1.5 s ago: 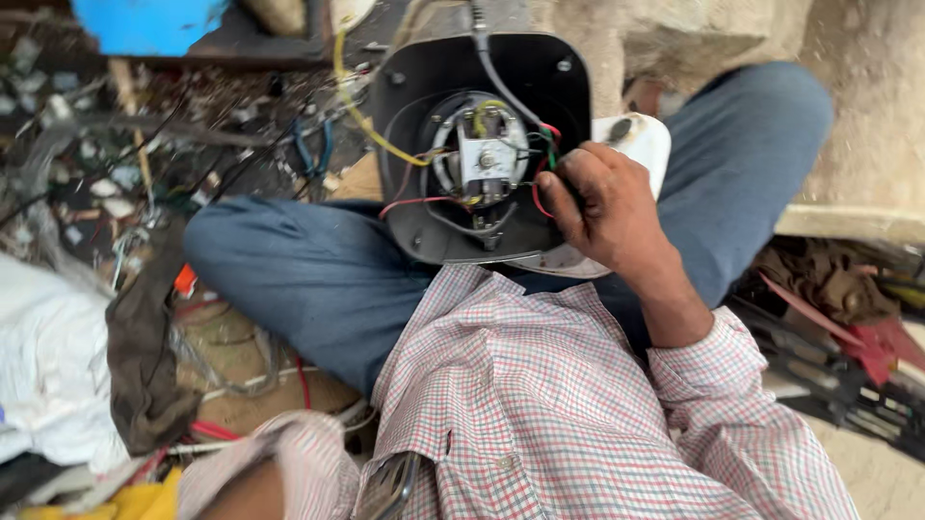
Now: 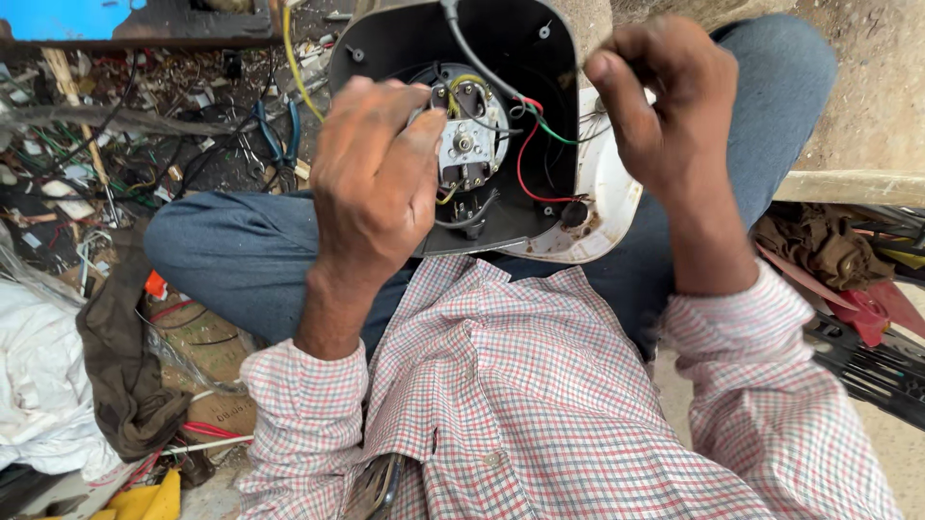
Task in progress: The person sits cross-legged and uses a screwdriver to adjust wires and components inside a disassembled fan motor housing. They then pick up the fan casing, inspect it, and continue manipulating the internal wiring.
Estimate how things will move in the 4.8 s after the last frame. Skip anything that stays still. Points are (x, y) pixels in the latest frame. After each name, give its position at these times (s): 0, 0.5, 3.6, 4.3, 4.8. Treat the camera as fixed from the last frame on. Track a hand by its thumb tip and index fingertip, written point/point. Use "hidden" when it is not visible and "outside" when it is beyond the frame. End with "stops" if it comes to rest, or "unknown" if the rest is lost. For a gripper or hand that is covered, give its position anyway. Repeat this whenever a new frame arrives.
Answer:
black and white motor housing with wires: (462, 133) (482, 126) (459, 141) (426, 163) (437, 158)
left hand: (439, 147)/(441, 125) (440, 83)/(458, 56) (378, 191)/(392, 176) (244, 218)/(236, 205) (154, 226)/(123, 213)
right hand: (587, 63)/(601, 72) (574, 35)/(571, 42) (569, 59)/(564, 57) (476, 144)/(502, 136) (528, 103)/(538, 100)

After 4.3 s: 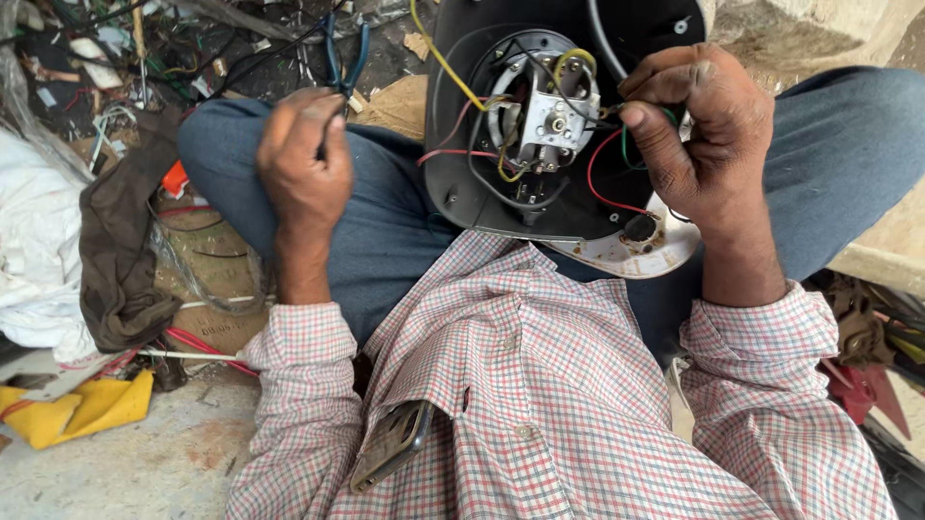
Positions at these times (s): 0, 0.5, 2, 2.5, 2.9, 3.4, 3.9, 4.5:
black and white motor housing with wires: (561, 113) (561, 113) (568, 118) (566, 112) (569, 115) (595, 98) (596, 94) (496, 146)
small thin black sleeve: (324, 137) hidden (269, 81) hidden hidden hidden hidden (313, 211)
left hand: (334, 120)/(332, 104) (242, 100)/(216, 77) (283, 81)/(270, 70) (316, 83)/(315, 66) (240, 56)/(220, 17) (124, 318)/(108, 316) (276, 282)/(244, 263) (325, 192)/(309, 186)
right hand: (625, 105)/(651, 106) (685, 81)/(693, 82) (597, 113)/(607, 124) (596, 118)/(604, 124) (604, 124)/(605, 123) (717, 60)/(710, 83) (730, 87)/(722, 90) (527, 223)/(532, 217)

